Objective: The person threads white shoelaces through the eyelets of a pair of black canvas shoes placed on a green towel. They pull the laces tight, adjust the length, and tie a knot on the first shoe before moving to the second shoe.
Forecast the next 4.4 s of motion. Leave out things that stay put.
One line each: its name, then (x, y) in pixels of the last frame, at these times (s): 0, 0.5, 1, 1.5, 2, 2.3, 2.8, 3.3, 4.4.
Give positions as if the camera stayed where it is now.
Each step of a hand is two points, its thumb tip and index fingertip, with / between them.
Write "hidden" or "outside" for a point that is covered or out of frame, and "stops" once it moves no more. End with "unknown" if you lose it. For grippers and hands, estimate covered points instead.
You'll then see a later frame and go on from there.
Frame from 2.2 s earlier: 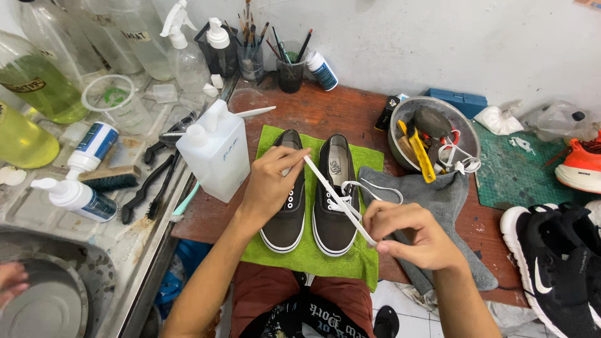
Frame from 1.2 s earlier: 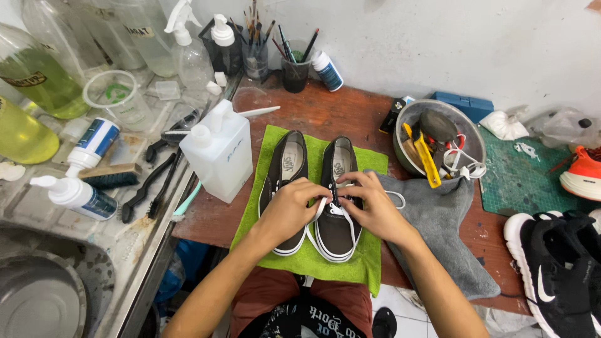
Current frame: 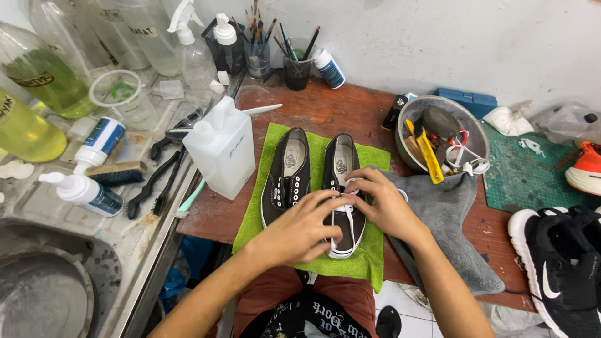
white shoelace: (345, 207) (348, 197) (358, 191) (361, 191) (349, 196) (349, 197) (357, 190) (372, 198) (356, 206)
left hand: (332, 245)/(335, 240) (337, 209)/(332, 207) (336, 205)/(334, 199) (343, 196)/(347, 182) (349, 188)/(351, 178) (349, 186)/(354, 179) (353, 195)/(357, 186) (362, 210)/(367, 200) (349, 189)/(351, 186)
right hand: (347, 197)/(345, 193) (369, 177)/(369, 178) (496, 149)/(489, 156) (449, 153)/(460, 149) (363, 197)/(360, 187) (361, 194)/(358, 188) (391, 184)/(385, 179) (453, 167)/(447, 161) (362, 194)/(367, 188)

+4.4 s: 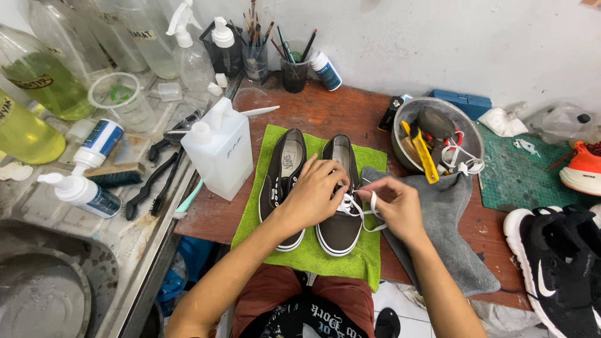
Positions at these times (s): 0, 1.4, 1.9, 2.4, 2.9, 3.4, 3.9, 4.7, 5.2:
white shoelace: (352, 205) (347, 202) (342, 188) (343, 186) (360, 181) (353, 197) (339, 198) stops
left hand: (345, 188)/(347, 186) (335, 179)/(336, 181) (298, 127)/(302, 122) (321, 134)/(325, 125) (341, 197)/(358, 186) (333, 210)/(336, 202) (322, 198)/(333, 195) (334, 194)/(349, 186) (331, 187)/(342, 177)
right hand: (358, 194)/(364, 187) (357, 190)/(356, 179) (354, 197)/(356, 194) (355, 186)/(349, 177) (382, 164)/(380, 160) (429, 164)/(446, 137) (342, 202)/(337, 191) (348, 194)/(347, 198) (352, 196)/(348, 202)

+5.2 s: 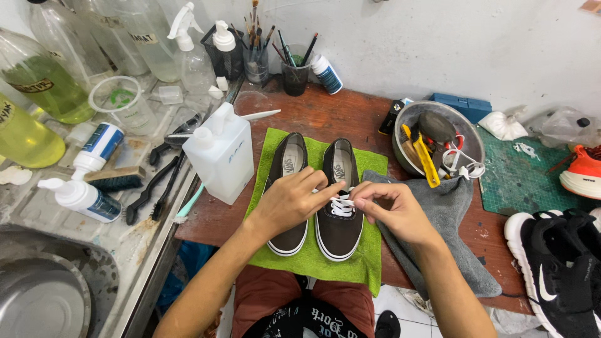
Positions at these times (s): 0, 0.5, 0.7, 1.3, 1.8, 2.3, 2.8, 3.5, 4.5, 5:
left hand: (333, 193)/(344, 183) (334, 193)/(347, 188) (313, 166)/(326, 159) (321, 189)/(329, 181) (319, 192)/(324, 185) (326, 197)/(331, 191) (321, 199)/(325, 194) (340, 195)/(351, 193) (310, 118)/(313, 124) (339, 184)/(347, 179)
right hand: (355, 202)/(350, 208) (359, 203)/(357, 213) (361, 214)/(361, 223) (347, 193)/(342, 188) (339, 198)/(334, 193) (338, 196)/(333, 191) (448, 147)/(441, 146) (361, 191)/(357, 186) (365, 188)/(348, 179) (371, 204)/(358, 185)

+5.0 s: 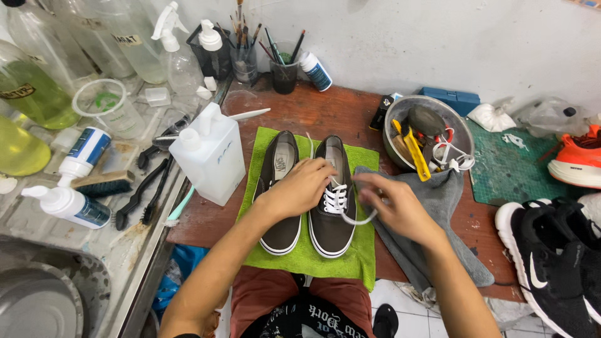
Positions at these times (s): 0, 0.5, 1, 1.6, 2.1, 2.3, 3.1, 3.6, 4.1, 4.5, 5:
white shoelace: (336, 199) (335, 198) (335, 197) (344, 190) (326, 190) (323, 189) (328, 196) (330, 197) (333, 196) (339, 188) (339, 190)
left hand: (329, 181)/(337, 175) (332, 181)/(337, 174) (330, 177)/(336, 172) (323, 203)/(329, 205) (272, 175)/(276, 163) (250, 168)/(224, 156) (308, 179)/(315, 170) (318, 181)/(322, 175) (317, 192)/(322, 189) (316, 191)/(319, 188) (322, 187)/(333, 175)
right hand: (362, 200)/(348, 181) (341, 188)/(343, 186) (346, 185)/(342, 177) (390, 160)/(402, 149) (337, 183)/(331, 185) (335, 181)/(330, 185) (335, 184)/(329, 185) (333, 187)/(327, 183) (339, 179)/(335, 176) (425, 132)/(420, 132) (418, 146)/(411, 142)

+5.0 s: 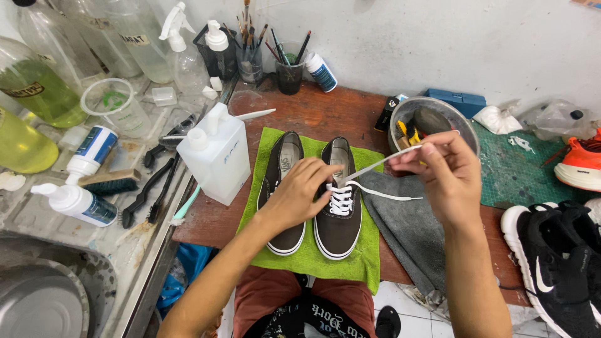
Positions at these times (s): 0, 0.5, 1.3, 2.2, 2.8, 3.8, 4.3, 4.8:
black canvas shoe: (338, 198) (337, 199) (333, 187) (427, 121) stops
black canvas shoe: (284, 192) (284, 192) (282, 193) (286, 196) (316, 198) (311, 196) (314, 190) (318, 182)
white shoelace: (346, 192) (337, 194) (339, 179) (430, 115) stops
white shoelace: hidden hidden hidden hidden (567, 155) (326, 211) stops
left hand: (329, 188)/(340, 176) (314, 189)/(331, 176) (292, 184)/(291, 170) (306, 181)/(294, 174) (344, 186)/(345, 166) (307, 190)/(311, 179) (315, 186)/(313, 185) (311, 175)/(311, 175)
right hand: (426, 148)/(419, 145) (348, 174)/(338, 174) (344, 171)/(336, 175) (470, 127)/(475, 125) (583, 118)/(597, 121) (316, 190)/(313, 177) (325, 183)/(322, 177) (337, 192)/(342, 165)

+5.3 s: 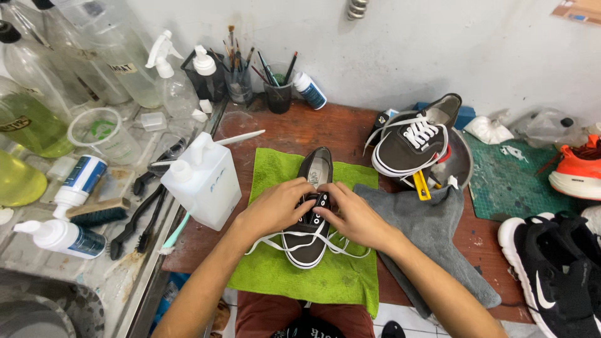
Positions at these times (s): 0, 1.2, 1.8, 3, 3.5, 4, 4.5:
white shoelace: (316, 238) (326, 240) (353, 244) (307, 197) (303, 243) (295, 248) (297, 249)
left hand: (308, 201)/(315, 193) (317, 215)/(319, 188) (349, 226)/(353, 203) (296, 204)/(302, 201) (312, 214)/(313, 209) (314, 219)/(317, 219) (311, 224)/(311, 220)
right hand: (317, 209)/(316, 187) (346, 237)/(350, 234) (368, 231)/(363, 229) (494, 178)/(481, 190) (334, 222)/(334, 223) (329, 231)/(328, 233) (323, 226)/(313, 202)

